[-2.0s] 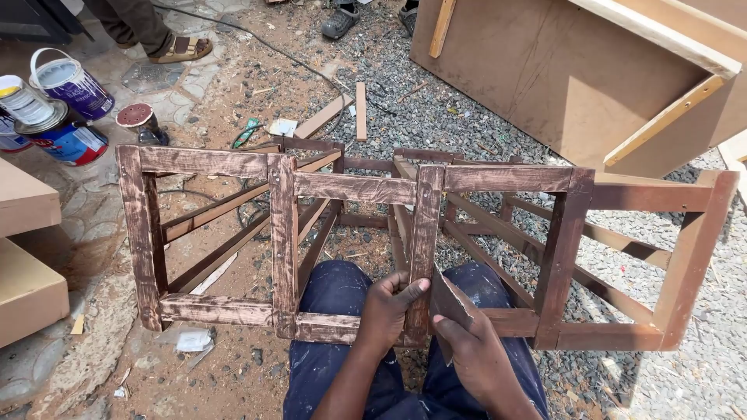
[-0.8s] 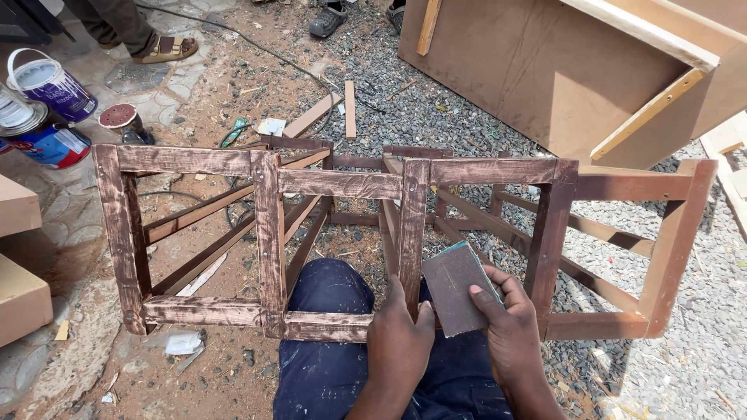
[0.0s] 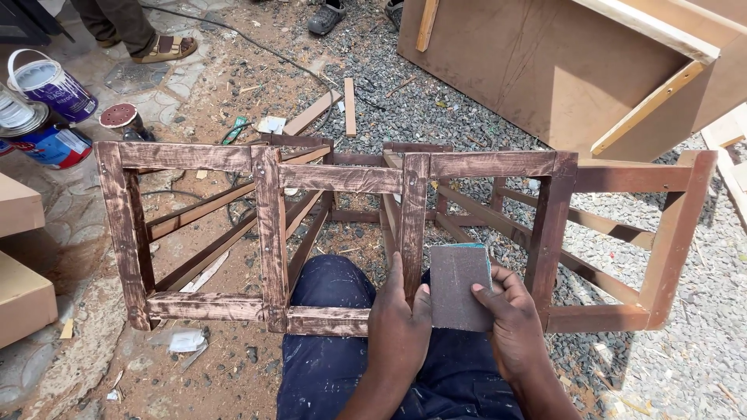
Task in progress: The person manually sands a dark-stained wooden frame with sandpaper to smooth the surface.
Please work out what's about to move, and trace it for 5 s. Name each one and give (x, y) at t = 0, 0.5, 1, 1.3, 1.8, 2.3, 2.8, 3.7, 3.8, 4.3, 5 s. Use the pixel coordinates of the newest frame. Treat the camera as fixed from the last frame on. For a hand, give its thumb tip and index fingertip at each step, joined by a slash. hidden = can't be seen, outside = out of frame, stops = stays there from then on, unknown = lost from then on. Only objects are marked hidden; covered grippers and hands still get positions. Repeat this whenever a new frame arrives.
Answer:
folded sandpaper: (460, 287) (464, 286) (462, 297) (435, 295) (441, 304) (437, 310) (474, 283) (440, 285) (435, 293) (444, 286) (427, 310)
left hand: (422, 292)/(391, 259) (421, 295)/(390, 258) (424, 304)/(408, 270) (410, 289)/(415, 273) (413, 293)/(415, 278) (423, 298)/(414, 277) (402, 262)/(400, 300) (401, 266)/(406, 273) stops
right hand: (480, 289)/(480, 272) (474, 297)/(475, 269) (474, 306)/(469, 277) (433, 312)/(429, 277) (440, 309)/(424, 317) (426, 312)/(416, 295) (484, 283)/(493, 261) (427, 296)/(447, 261) (418, 317)/(444, 275) (423, 293)/(453, 281) (409, 320)/(442, 303)

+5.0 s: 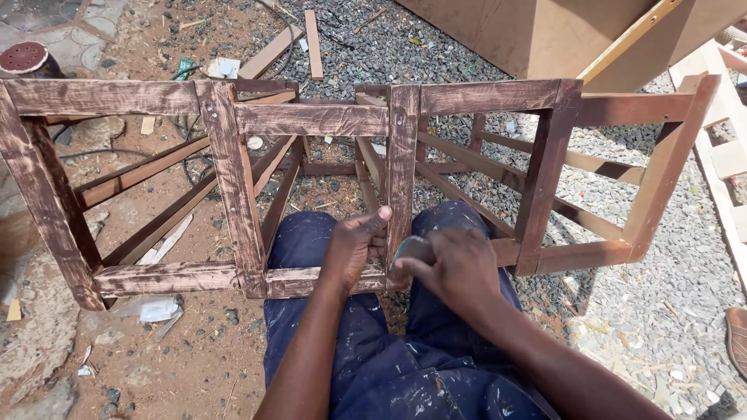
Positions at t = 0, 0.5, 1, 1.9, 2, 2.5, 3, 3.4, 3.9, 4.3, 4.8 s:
folded sandpaper: (414, 253) (417, 269) (425, 253) (431, 249) (420, 266) (430, 249) (428, 274) (425, 271) (417, 289) (421, 286) (419, 270)
left hand: (386, 214)/(385, 222) (406, 228)/(392, 247) (381, 286)/(383, 251) (385, 257)/(380, 231) (386, 245)/(382, 224) (403, 234)/(395, 220) (395, 213)/(401, 214) (400, 213)/(402, 212) (396, 211)/(395, 207) stops
right hand: (396, 264)/(429, 245) (401, 274)/(424, 262) (409, 259)/(432, 245) (415, 254)/(436, 244) (406, 270)/(419, 259) (410, 239)/(434, 234) (415, 255)/(435, 246) (416, 242)/(432, 241) (405, 268)/(417, 265) (410, 255)/(421, 254) (411, 241)/(423, 242)

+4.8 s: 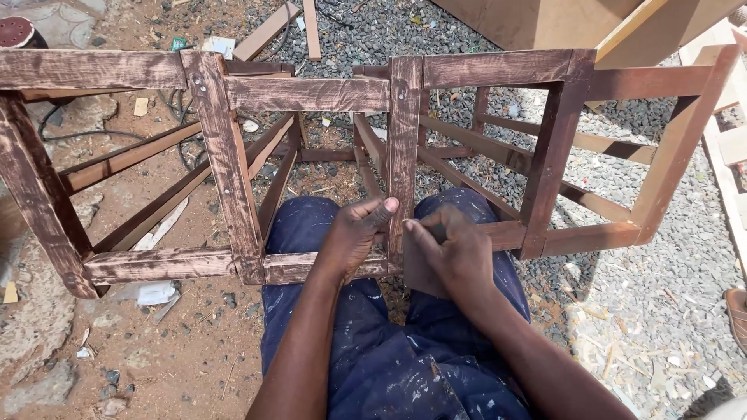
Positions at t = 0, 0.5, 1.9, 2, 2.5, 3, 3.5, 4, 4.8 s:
folded sandpaper: (421, 257) (413, 277) (420, 252) (421, 268) (435, 256) (452, 217) (440, 197) (421, 184) (417, 176)
right hand: (413, 228)/(425, 228) (402, 246)/(414, 243) (402, 216)/(418, 212) (404, 242)/(416, 240) (414, 229)/(428, 225) (451, 206)/(481, 167) (456, 185)/(447, 167) (419, 195)/(420, 186) (421, 192)/(419, 156)

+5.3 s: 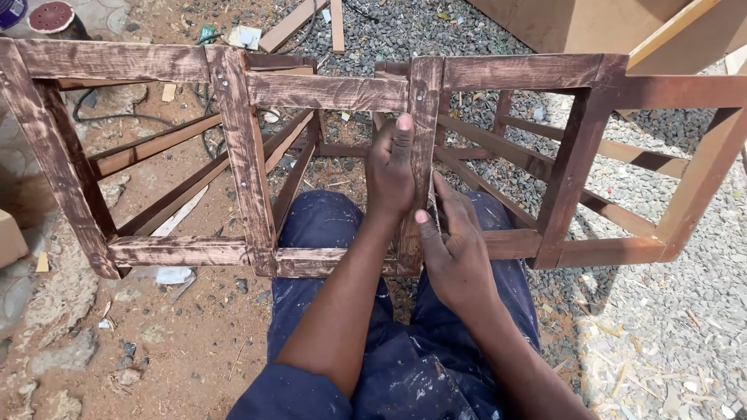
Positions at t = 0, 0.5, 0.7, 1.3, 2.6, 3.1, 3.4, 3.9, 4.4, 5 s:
folded sandpaper: (433, 210) (432, 138) (434, 193) (425, 189) (447, 156) (443, 142) (435, 174) (449, 179) (446, 139) (447, 173)
left hand: (404, 117)/(419, 140) (403, 127)/(418, 151) (406, 127)/(418, 147) (408, 131)/(419, 152) (414, 136)/(419, 154) (418, 137)/(422, 155) (411, 142)/(421, 158) (410, 141)/(421, 161) (414, 137)/(413, 143) (415, 139)/(382, 122)
right hand: (426, 212)/(438, 169) (408, 143)/(435, 103) (420, 190)/(427, 147) (415, 200)/(425, 160) (444, 163)/(443, 121) (444, 159)/(443, 114) (454, 196)/(433, 146) (452, 197)/(448, 141) (447, 160)/(453, 108) (467, 154)/(433, 150)

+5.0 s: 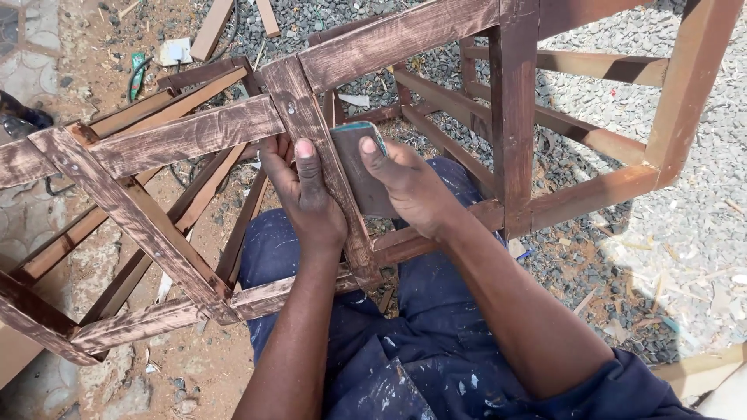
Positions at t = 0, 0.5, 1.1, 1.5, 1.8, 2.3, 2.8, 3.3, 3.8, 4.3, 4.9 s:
dark-stained wooden frame: (320, 140) (318, 141) (307, 131) (313, 130) (315, 145) (316, 144) (325, 138) (329, 137) (325, 139) (333, 139) (335, 135)
folded sandpaper: (363, 167) (363, 182) (334, 155) (334, 159) (439, 210) (437, 257) (445, 271) (440, 264) (400, 245) (401, 247) (437, 260)
left hand: (306, 146)/(275, 132) (303, 145)/(289, 126) (302, 149)/(329, 133) (303, 151)/(339, 142) (341, 167)/(318, 144) (373, 242)/(358, 227) (385, 248)/(354, 210) (376, 262)/(336, 208) (377, 274)/(335, 217) (375, 273)/(341, 218) (377, 240)/(337, 212)
right hand: (370, 143)/(347, 142) (362, 167)/(344, 162) (336, 169)/(332, 120) (336, 187)/(340, 139) (446, 201)/(424, 193) (447, 234)/(438, 234) (445, 251)/(447, 228) (436, 244)/(435, 193) (384, 224)/(386, 210) (386, 221)/(380, 210) (422, 255)/(423, 211)

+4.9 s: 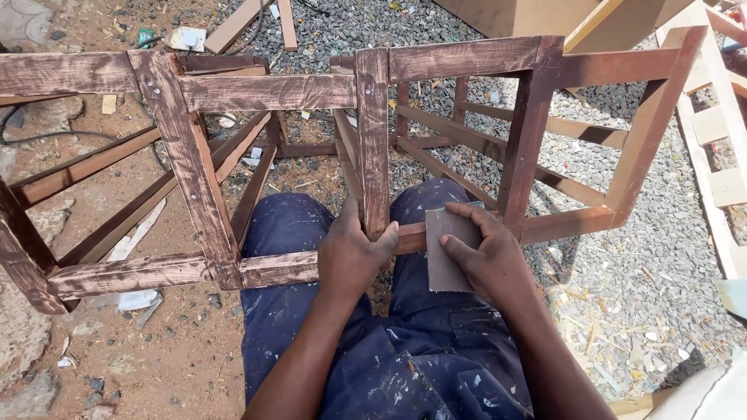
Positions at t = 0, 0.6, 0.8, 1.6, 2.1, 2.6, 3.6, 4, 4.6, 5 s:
dark-stained wooden frame: (373, 128) (373, 129) (373, 130) (376, 131) (379, 139) (379, 135) (384, 146) (387, 133) (382, 134) (381, 132)
folded sandpaper: (451, 249) (474, 250) (476, 246) (491, 192) (544, 130) (483, 54) (485, 116) (428, 109) (450, 113) (578, 94)
left hand: (394, 227)/(355, 200) (436, 261)/(440, 223) (447, 248)/(443, 214) (438, 144)/(405, 81) (440, 99)/(448, 54) (378, 41)/(381, 80) (484, 70)/(479, 56) (461, 57)/(494, 47) (461, 67)/(486, 47) (389, 73)/(396, 59)
right hand: (440, 240)/(443, 205) (466, 238)/(482, 208) (467, 236)/(483, 199) (464, 204)/(498, 155) (518, 136)/(551, 99) (467, 130)/(481, 48) (516, 106)/(506, 93) (455, 100)/(451, 92) (478, 109)/(473, 101) (567, 117)/(586, 84)

